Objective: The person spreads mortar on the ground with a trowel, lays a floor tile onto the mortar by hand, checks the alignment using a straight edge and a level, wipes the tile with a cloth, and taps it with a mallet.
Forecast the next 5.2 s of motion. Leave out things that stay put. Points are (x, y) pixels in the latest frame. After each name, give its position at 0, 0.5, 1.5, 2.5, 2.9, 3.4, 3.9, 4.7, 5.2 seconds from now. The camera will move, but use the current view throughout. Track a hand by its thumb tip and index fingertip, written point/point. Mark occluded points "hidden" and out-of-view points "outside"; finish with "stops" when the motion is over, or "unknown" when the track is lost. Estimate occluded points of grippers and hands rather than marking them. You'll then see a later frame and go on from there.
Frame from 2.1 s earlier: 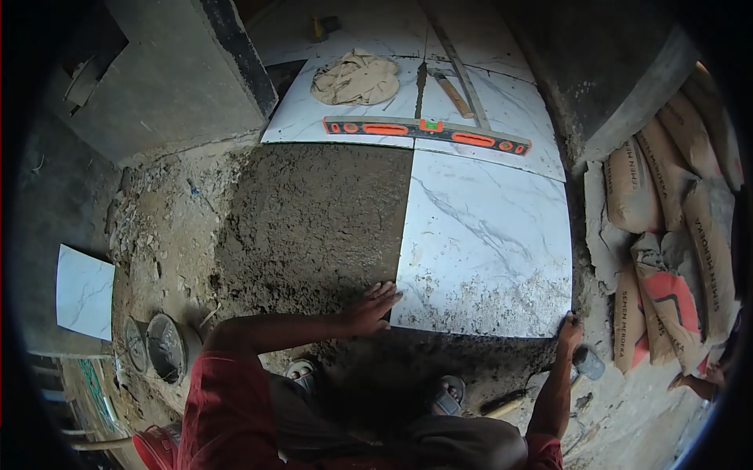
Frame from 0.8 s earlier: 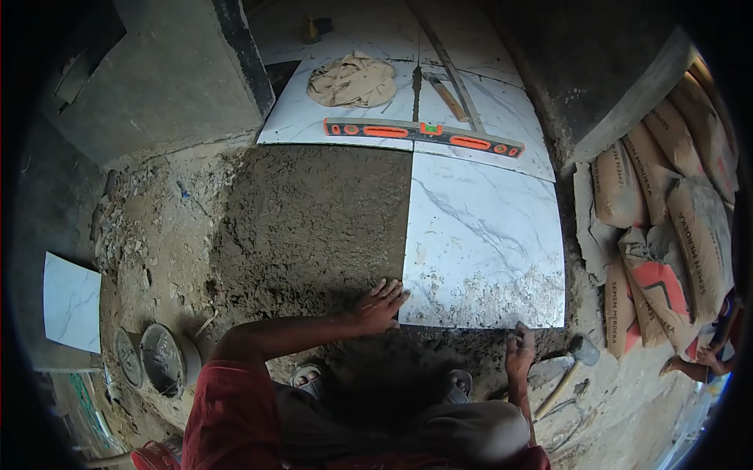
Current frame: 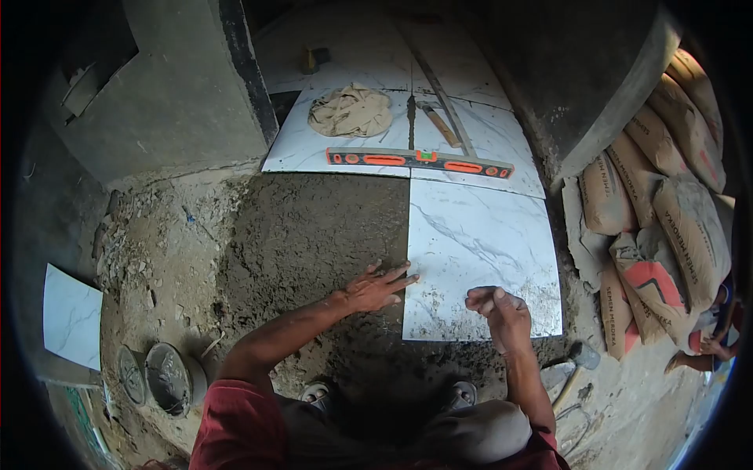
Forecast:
left hand: (395, 303)/(414, 278) (345, 216)/(336, 203) unknown
right hand: (501, 291)/(481, 306) (423, 233)/(425, 218) (469, 234)/(472, 225) (463, 235)/(466, 226) (463, 235)/(465, 226) (462, 236)/(464, 226) (461, 237)/(463, 229) (464, 238)/(467, 231) (459, 240)/(460, 234)

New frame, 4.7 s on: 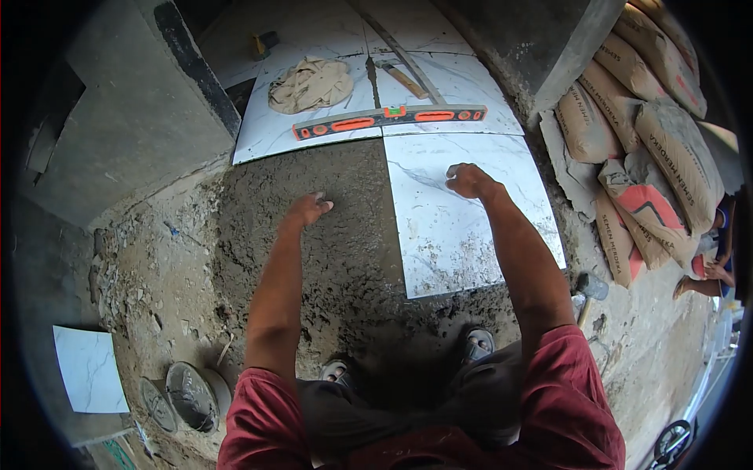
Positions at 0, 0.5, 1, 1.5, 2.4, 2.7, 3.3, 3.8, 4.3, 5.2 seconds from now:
orange and black spirit level: (394, 115) (394, 115) (394, 115) (394, 115) (351, 115) stops
long metal straight edge: (391, 41) (391, 41) (391, 41) (391, 41) (391, 41) (402, 61) (406, 45) (467, 64) (491, 110) (547, 143)
left hand: (331, 205)/(320, 194) (335, 204)/(324, 193) (389, 241)/(388, 212) (407, 270)/(410, 234) (405, 264)/(408, 233) (406, 264)/(409, 233) (406, 265)/(410, 234) (406, 267)/(413, 232) (448, 246)/(436, 217) (540, 306)/(536, 286)
right hand: (449, 184)/(450, 178) (444, 187)/(444, 182) (474, 174)/(476, 171) (440, 115)/(437, 104) (378, 110)/(376, 101) (430, 96)/(433, 95) (442, 98)/(447, 94) (521, 147)/(525, 146) (541, 298)/(548, 287) (558, 347)/(570, 336)

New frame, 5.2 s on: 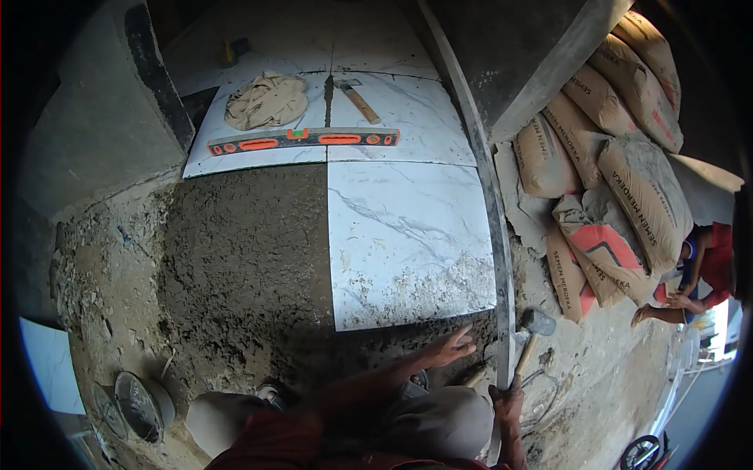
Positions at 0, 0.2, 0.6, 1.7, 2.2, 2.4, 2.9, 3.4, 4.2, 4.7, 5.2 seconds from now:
long metal straight edge: (489, 182) (498, 191) (489, 204) (482, 210) (487, 184) (489, 170) (488, 172) (486, 169) (483, 168) (484, 170) (487, 185)
left hand: (473, 347)/(471, 326) (465, 352)/(466, 335) (458, 344)/(459, 331) (465, 345)/(465, 333) (458, 343)/(459, 331) (458, 345)/(461, 333) (458, 348)/(459, 336) (458, 349)/(459, 338) (455, 350)/(456, 338) (452, 349)/(453, 337) (440, 340)/(441, 329)
right hand: (492, 388)/(507, 377) (499, 388)/(516, 378) (499, 415)/(514, 409) (501, 428)/(513, 422) (507, 365)/(516, 360) (513, 333)/(519, 330) (511, 315)/(517, 314) (508, 292)/(514, 287) (505, 283)/(512, 281) (505, 298)/(514, 288) (513, 318)/(514, 308)

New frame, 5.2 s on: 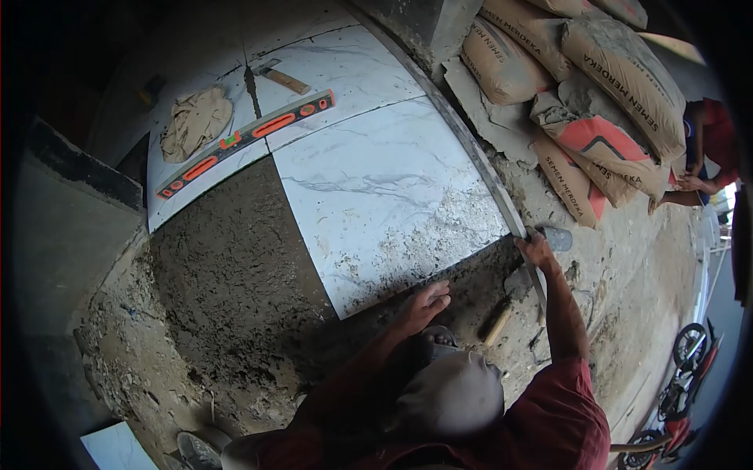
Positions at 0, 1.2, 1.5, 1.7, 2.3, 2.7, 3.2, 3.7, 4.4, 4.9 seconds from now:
long metal straight edge: (445, 109) (435, 107) (439, 110) (452, 115) (476, 143) (475, 149) (479, 154) stops
left hand: (447, 298)/(446, 283) (431, 279)/(435, 264) (432, 263)/(432, 247) (426, 217)/(416, 205) (469, 137)/(445, 120) (466, 136)/(440, 118) stops
right hand: (523, 243)/(521, 232) (506, 236)/(519, 223) (506, 243)/(518, 227) (511, 245)/(519, 227) (518, 251)/(520, 223) (517, 245)/(518, 218) (521, 250)/(524, 224) (521, 250)/(523, 226) (530, 265)/(532, 238) (528, 262)/(529, 236)

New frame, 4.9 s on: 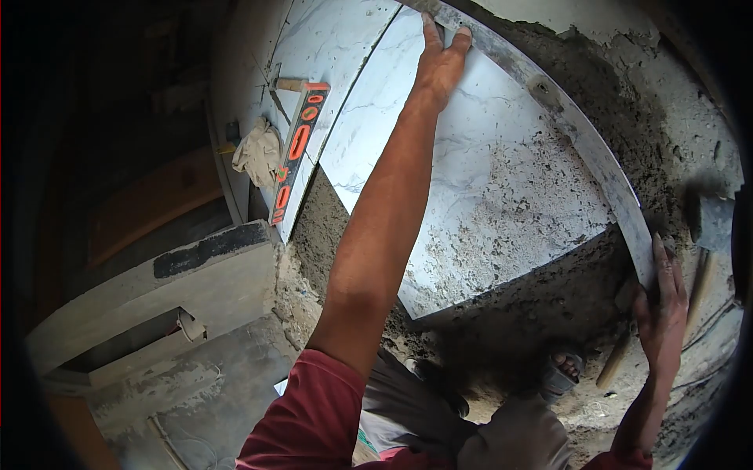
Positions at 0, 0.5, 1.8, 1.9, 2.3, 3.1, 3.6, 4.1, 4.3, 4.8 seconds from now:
long metal straight edge: (515, 65) (498, 66) (483, 62) (483, 63) (481, 61) (483, 62) (498, 56) (502, 45) (489, 40) (489, 40)
left hand: (469, 33)/(421, 19) (470, 30)/(424, 17) (474, 24)/(426, 14) (473, 23)/(426, 14) (471, 24)/(425, 15) (473, 22)/(425, 13) (455, 15)/(413, 14) (404, 158)/(377, 133) (367, 219)/(350, 197) (336, 297)/(332, 280)
right hand: (647, 292)/(659, 237) (646, 293)/(663, 238) (653, 304)/(675, 257) (652, 303)/(675, 256) (653, 305)/(676, 256) (652, 304)/(675, 254) (648, 303)/(676, 252) (642, 297)/(670, 255) (543, 394)/(558, 338) (481, 429)/(476, 416)

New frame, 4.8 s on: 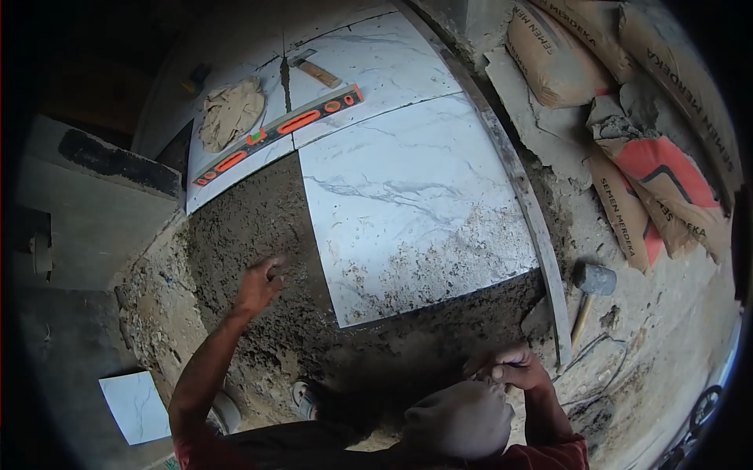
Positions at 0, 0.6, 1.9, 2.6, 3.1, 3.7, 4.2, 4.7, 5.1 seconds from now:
orange and black spirit level: (256, 141) (256, 141) (256, 141) (256, 141) (256, 141) (256, 141) (256, 141) (260, 138) (270, 149)
long metal straight edge: (500, 141) (489, 119) (490, 122) (466, 108) (418, 45) stops
left hand: (281, 279)/(281, 259) (319, 349)/(324, 334) (319, 347)/(324, 339) (319, 350)/(324, 340) (321, 345)/(323, 326) (352, 326)/(359, 305) (327, 271)/(329, 245) (263, 135)/(262, 120) (258, 162)/(259, 150)
right hand: (497, 373)/(483, 370) (556, 357)/(583, 343) (565, 352)/(581, 344) (552, 328)/(552, 333) (503, 200)/(516, 183) (505, 229)/(521, 205) (434, 205)/(440, 183) (462, 354)/(468, 338) (482, 282)/(499, 254)

